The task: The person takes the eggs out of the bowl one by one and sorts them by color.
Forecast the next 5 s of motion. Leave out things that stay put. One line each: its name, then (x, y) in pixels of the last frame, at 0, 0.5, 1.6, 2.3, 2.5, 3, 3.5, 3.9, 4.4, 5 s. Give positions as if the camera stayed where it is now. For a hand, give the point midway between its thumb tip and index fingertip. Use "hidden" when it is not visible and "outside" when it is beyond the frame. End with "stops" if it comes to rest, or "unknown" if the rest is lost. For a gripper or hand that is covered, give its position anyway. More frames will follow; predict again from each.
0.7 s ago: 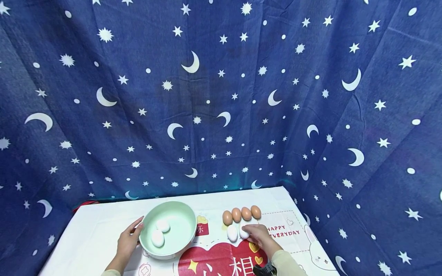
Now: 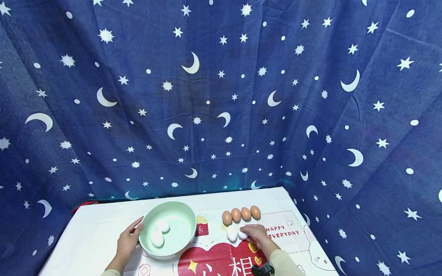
right hand: (243, 230) (243, 230) (243, 231) (243, 230) (243, 227) (235, 209) (181, 207) (167, 219) (163, 223) (162, 225)

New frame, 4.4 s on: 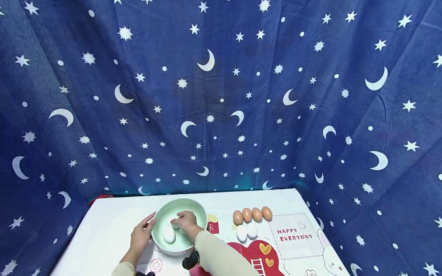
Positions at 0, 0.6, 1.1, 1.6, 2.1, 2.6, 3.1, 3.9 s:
white egg: (174, 222) (174, 223) (173, 223) (174, 224) (177, 225) (189, 225) (209, 228) (242, 227)
right hand: (175, 219) (174, 222) (175, 222) (174, 223) (177, 225) (190, 225) (209, 227) (242, 226)

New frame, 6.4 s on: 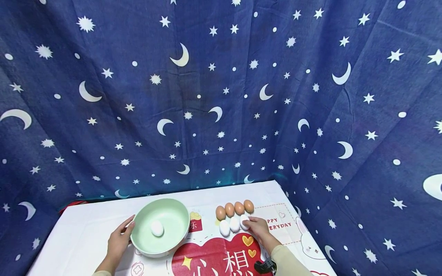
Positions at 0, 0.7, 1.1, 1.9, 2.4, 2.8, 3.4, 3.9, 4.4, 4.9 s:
right hand: (246, 222) (246, 222) (246, 222) (248, 206) (187, 207) (158, 222) (152, 227) stops

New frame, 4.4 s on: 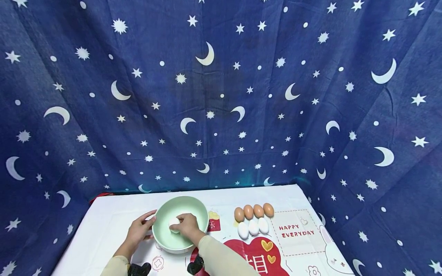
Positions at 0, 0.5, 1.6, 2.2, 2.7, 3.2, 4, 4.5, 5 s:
white egg: (175, 226) (175, 227) (182, 227) (188, 233) (199, 235) (216, 237) (261, 235) (272, 226) (276, 223)
right hand: (174, 225) (173, 225) (180, 228) (188, 233) (199, 234) (217, 237) (262, 233) (274, 225) (279, 221)

